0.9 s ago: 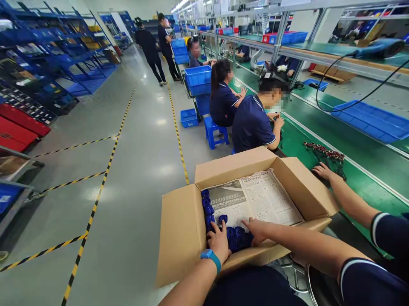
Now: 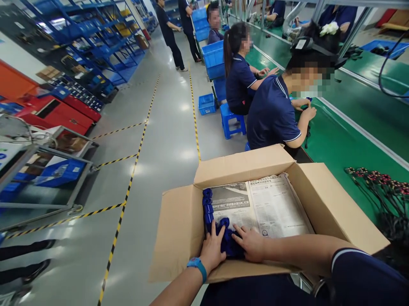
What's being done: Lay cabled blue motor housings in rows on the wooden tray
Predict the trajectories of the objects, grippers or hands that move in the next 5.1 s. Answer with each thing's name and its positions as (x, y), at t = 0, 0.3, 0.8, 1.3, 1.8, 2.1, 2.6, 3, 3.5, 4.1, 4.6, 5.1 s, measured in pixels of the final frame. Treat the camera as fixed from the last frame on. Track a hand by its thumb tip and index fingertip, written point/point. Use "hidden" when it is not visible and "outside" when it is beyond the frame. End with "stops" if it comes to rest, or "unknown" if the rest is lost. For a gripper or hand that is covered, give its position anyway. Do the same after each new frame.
bunch of blue motor housings: (229, 241) (229, 237) (229, 232) (228, 230) (227, 231) (230, 267) outside hidden hidden hidden hidden hidden
left hand: (221, 257)/(224, 227) (221, 250)/(224, 227) (226, 245)/(224, 225) (227, 243)/(223, 223) (223, 245)/(224, 223) (221, 279)/(230, 259) outside unknown
right hand: (245, 258)/(231, 235) (242, 259)/(230, 230) (243, 242)/(236, 224) (248, 212)/(254, 205) (252, 213)/(247, 219) (260, 244)/(247, 246) outside unknown

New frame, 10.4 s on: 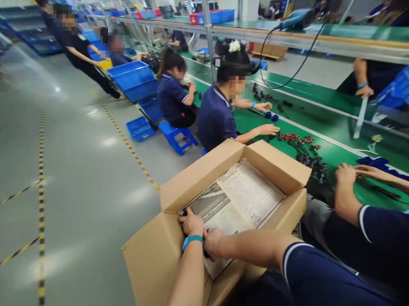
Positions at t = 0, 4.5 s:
handful of blue motor housings: (207, 250) outside
right hand: (212, 259)/(204, 244) outside

